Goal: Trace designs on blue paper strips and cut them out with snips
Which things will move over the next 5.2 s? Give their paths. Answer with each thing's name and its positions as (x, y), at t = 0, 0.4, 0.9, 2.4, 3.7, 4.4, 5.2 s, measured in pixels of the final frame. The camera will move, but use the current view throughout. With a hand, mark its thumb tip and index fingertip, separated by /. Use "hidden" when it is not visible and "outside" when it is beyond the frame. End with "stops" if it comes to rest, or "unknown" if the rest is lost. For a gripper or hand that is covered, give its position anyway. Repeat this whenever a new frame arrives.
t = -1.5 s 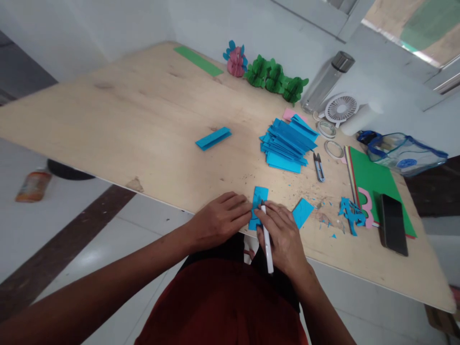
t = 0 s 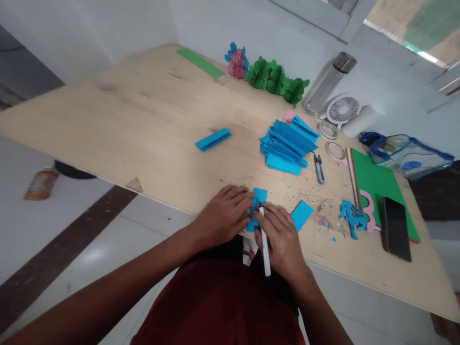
white pen: (264, 243) (265, 244) (265, 243) (285, 196) (282, 201) stops
right hand: (258, 228)/(249, 212) (258, 228)/(249, 213) (259, 227)/(249, 212) (264, 188)/(258, 185) stops

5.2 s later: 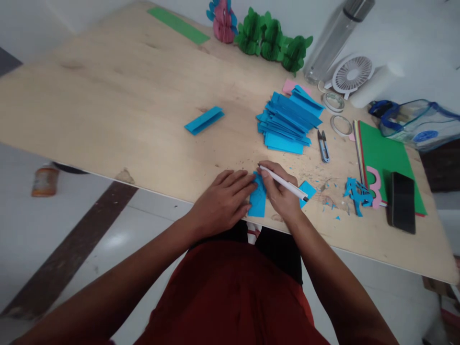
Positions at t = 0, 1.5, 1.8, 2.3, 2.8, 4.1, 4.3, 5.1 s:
white pen: (283, 183) (285, 178) (284, 178) (284, 179) (286, 182) (288, 191) (288, 191) (289, 196)
right hand: (263, 173)/(256, 166) (260, 172)/(259, 175) (260, 172)/(259, 174) (260, 173)/(259, 175) (262, 175)/(261, 178) (265, 182)/(264, 184) (265, 183)/(264, 184) (266, 187)/(266, 188)

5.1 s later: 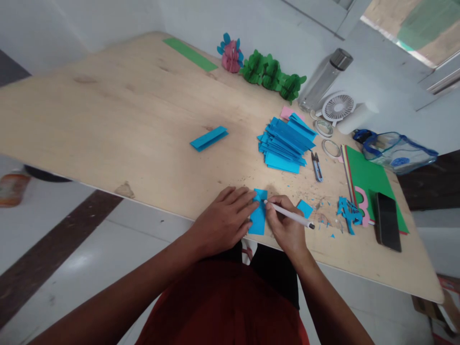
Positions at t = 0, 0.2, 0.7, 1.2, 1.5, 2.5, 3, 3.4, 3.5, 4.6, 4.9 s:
white pen: (289, 214) (289, 215) (289, 218) (289, 222) (289, 226) (288, 231) stops
left hand: (250, 221)/(259, 205) (250, 221)/(259, 205) (250, 221)/(259, 206) (250, 222)/(260, 209) (250, 222)/(261, 209) (249, 222)/(261, 209) (248, 222)/(259, 215) stops
right hand: (268, 205)/(267, 206) (269, 205)/(267, 207) (269, 208)/(267, 208) (270, 211)/(268, 212) (271, 213)/(268, 215) (268, 219)/(265, 220) stops

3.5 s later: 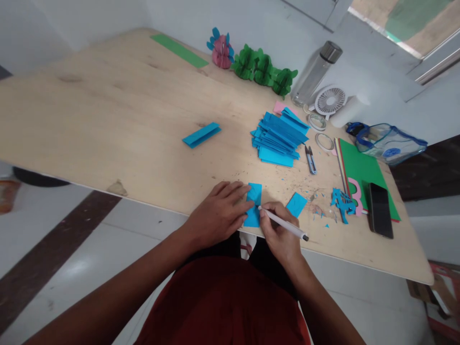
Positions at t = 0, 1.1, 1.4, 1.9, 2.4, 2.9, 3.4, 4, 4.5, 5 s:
white pen: (283, 223) (283, 222) (284, 223) (285, 228) (286, 233) (285, 238) (282, 244) (280, 251) (278, 256) (279, 260)
right hand: (263, 212)/(260, 214) (263, 211)/(261, 213) (264, 212)/(261, 213) (266, 215)/(262, 216) (267, 219)/(264, 220) (267, 222)/(262, 225) (265, 226)/(262, 227) (264, 230)/(260, 232) (263, 231)/(259, 235) (261, 236)/(258, 239)

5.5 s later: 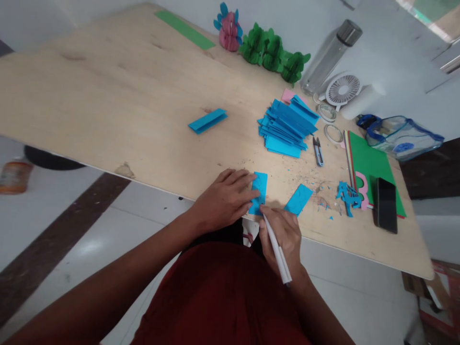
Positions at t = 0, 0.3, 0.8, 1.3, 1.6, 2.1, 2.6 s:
white pen: (277, 248) (278, 248) (289, 234) (285, 235) (283, 233) (286, 235) (292, 233)
right hand: (264, 221)/(258, 209) (265, 221)/(259, 210) (264, 220)/(260, 222) (261, 220)/(256, 223) (260, 219)/(256, 222) (263, 219)/(258, 222) (268, 219)/(264, 219)

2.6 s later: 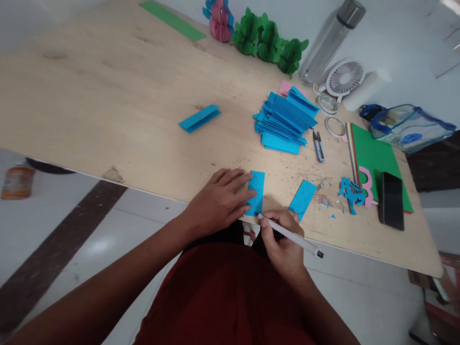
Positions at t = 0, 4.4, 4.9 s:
left hand: (247, 205)/(254, 198) (237, 203)/(248, 194) (239, 203)/(250, 196)

